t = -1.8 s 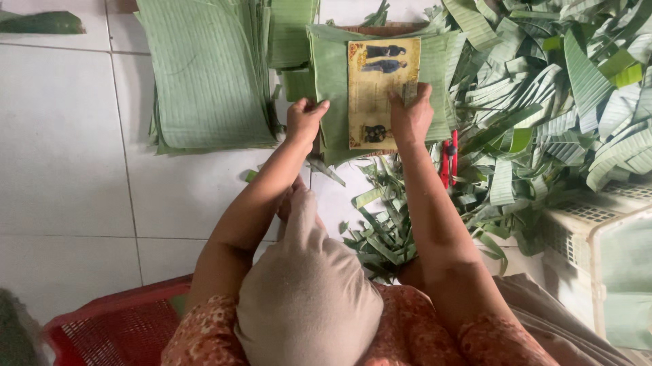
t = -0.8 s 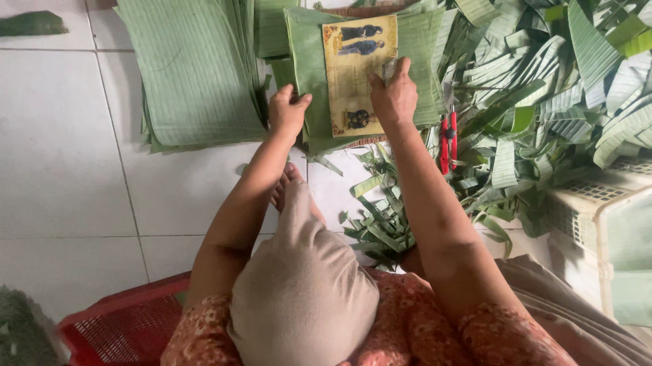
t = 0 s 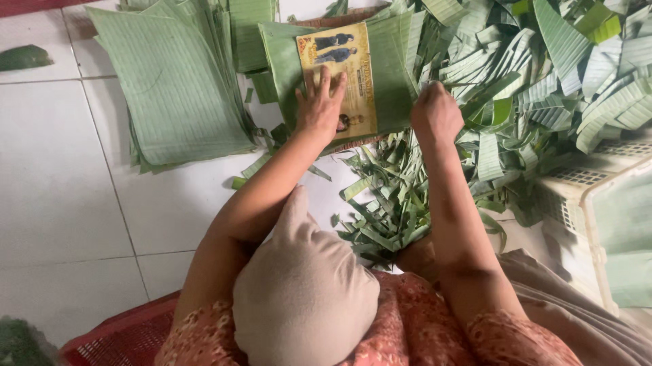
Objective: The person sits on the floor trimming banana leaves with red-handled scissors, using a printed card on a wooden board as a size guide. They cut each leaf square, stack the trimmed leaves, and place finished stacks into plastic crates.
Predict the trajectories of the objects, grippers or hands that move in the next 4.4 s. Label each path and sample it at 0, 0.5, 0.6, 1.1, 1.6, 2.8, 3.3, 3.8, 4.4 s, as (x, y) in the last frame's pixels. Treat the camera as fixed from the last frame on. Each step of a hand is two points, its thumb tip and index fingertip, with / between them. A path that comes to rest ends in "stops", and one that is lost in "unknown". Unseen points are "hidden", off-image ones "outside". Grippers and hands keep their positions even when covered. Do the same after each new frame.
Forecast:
red-handled cutter: (446, 123) (455, 115) (484, 110) (439, 92) hidden (500, 114) stops
left hand: (339, 125)/(343, 74) (342, 125)/(339, 70) (343, 128)/(339, 71) (331, 133)/(328, 76) (324, 132)/(322, 75) (330, 126)/(328, 68) stops
right hand: (423, 92)/(429, 94) (438, 127)/(454, 124) (458, 108)/(475, 109) (423, 101)/(442, 72) unknown

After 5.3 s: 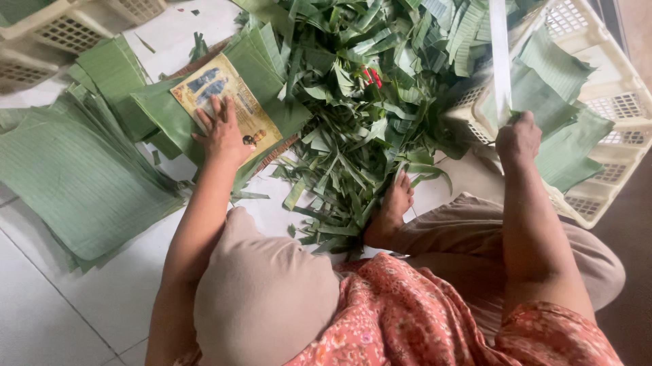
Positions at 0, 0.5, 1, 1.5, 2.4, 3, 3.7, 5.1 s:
red-handled cutter: (372, 77) (372, 77) hidden hidden (270, 88) (252, 95) (251, 99) (253, 91)
long metal ruler: (500, 59) (480, 30) (489, 96) stops
left hand: (254, 147)/(227, 96) (255, 150)/(229, 97) (259, 156)/(233, 106) (259, 158)/(233, 107) (270, 152)/(243, 103) (271, 153)/(242, 107) (268, 157)/(242, 110) (270, 163)/(244, 107)
right hand: (515, 122)/(515, 116) (469, 84)/(467, 70) (356, 93)/(348, 76) (371, 75)/(376, 64) (279, 111)/(283, 101) (267, 120)/(269, 93) (263, 124)/(266, 97) (265, 106)/(275, 98)

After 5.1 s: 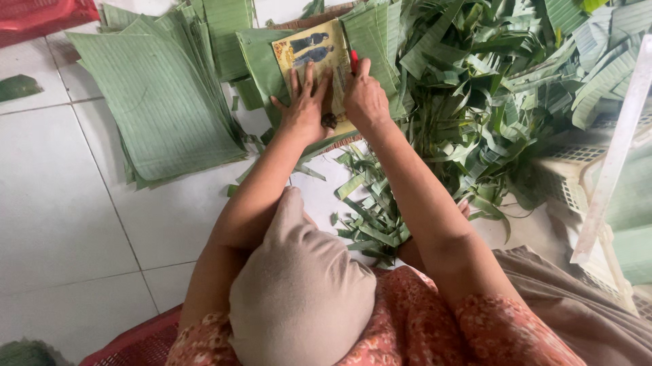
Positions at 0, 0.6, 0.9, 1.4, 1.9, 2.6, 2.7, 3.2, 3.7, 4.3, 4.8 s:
red-handled cutter: (354, 57) (347, 48) (350, 61) (360, 102) (370, 137) (378, 98) (363, 65) (347, 48) (359, 98) (379, 159) (381, 55)
banana leaf strip: hidden hidden hidden hidden hidden hidden hidden hidden hidden (385, 122) (365, 134)
left hand: (331, 135)/(328, 69) (329, 136)/(327, 70) (329, 133)/(325, 67) (317, 129)/(325, 66) (329, 133)/(324, 66) (331, 133)/(327, 65) (331, 133)/(326, 66) (328, 135)/(326, 71) (321, 126)/(324, 63) (330, 131)/(325, 63) (334, 130)/(326, 67)
right hand: (349, 76)/(361, 70) (345, 67)/(356, 59) (348, 80)/(358, 73) (357, 119)/(368, 112) (365, 156)/(377, 149) (376, 123)/(389, 115) (359, 86)/(373, 80) (346, 66)/(356, 59) (357, 113)/(367, 108) (378, 172)/(389, 166) (375, 94)/(387, 56)

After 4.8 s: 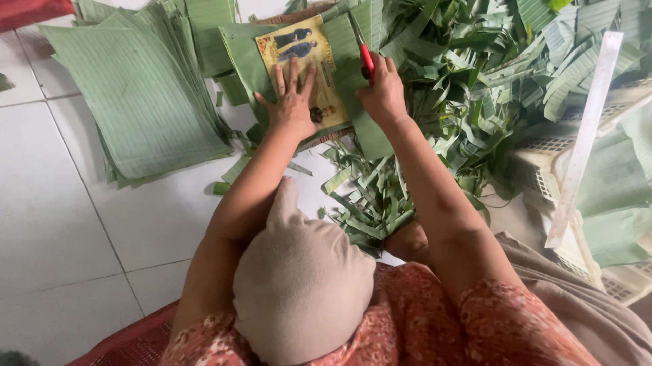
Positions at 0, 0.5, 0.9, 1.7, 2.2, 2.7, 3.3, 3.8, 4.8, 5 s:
red-handled cutter: (365, 54) (341, 58) outside (336, 53) (334, 56) (360, 139) (332, 38) (349, 95) (366, 202) (366, 202)
bunch of banana leaf offcuts: (357, 56) (357, 56) (366, 64) (371, 56) stops
banana leaf strip: (367, 124) (367, 124) (367, 124) (367, 124) (367, 124) (367, 124) (367, 124) (367, 124) (370, 144) (390, 103)
right hand: (359, 92)/(371, 55) (351, 92)/(352, 72) (367, 34)/(369, 14) (335, 70)/(347, 65) (335, 74)/(345, 67) (359, 155)/(369, 149) (333, 54)/(344, 46) (349, 110)/(357, 106) (356, 153)/(357, 143) (382, 96)/(384, 79)

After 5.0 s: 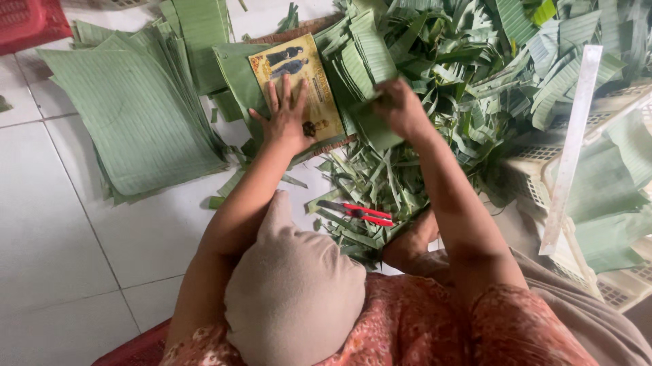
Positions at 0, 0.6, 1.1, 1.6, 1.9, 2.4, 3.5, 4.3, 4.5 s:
red-handled cutter: (361, 212) (361, 212) (361, 212) (361, 212) (361, 212) (361, 212) (366, 198) (340, 81) (329, 67)
bunch of banana leaf offcuts: (365, 69) (366, 76) (371, 76) (352, 84) (347, 84) (351, 81) (367, 72) stops
right hand: (376, 109)/(377, 93) (360, 79)/(388, 52) (380, 74)/(381, 63) (347, 83)/(359, 63) (345, 87)/(355, 66) (352, 86)/(363, 57) (378, 215)/(380, 199) (341, 103)/(348, 92) (337, 94)/(345, 83)

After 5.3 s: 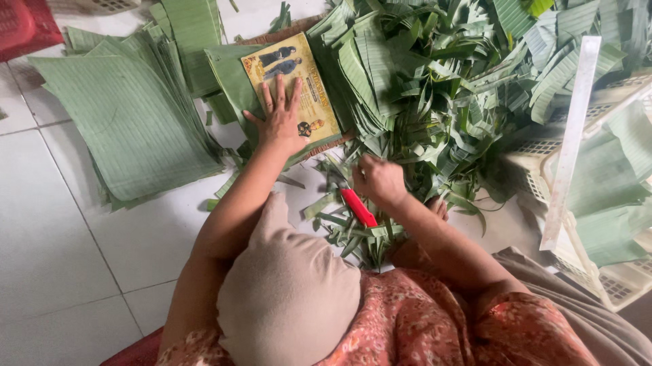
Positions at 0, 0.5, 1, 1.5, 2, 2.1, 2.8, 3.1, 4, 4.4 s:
bunch of banana leaf offcuts: (365, 73) (362, 73) (351, 81) (352, 92) (372, 81) (390, 58) (399, 51) (367, 66) (350, 50) outside
left hand: (306, 143)/(298, 79) (311, 145)/(309, 84) stops
right hand: (359, 166)/(367, 169) (365, 61)/(387, 47) (346, 89)/(369, 53) (347, 97)/(378, 60) (369, 92)/(403, 59) (384, 75)/(430, 40) (388, 66)/(399, 35) (361, 85)/(365, 68) (357, 87)/(371, 61) (459, 28)/outside

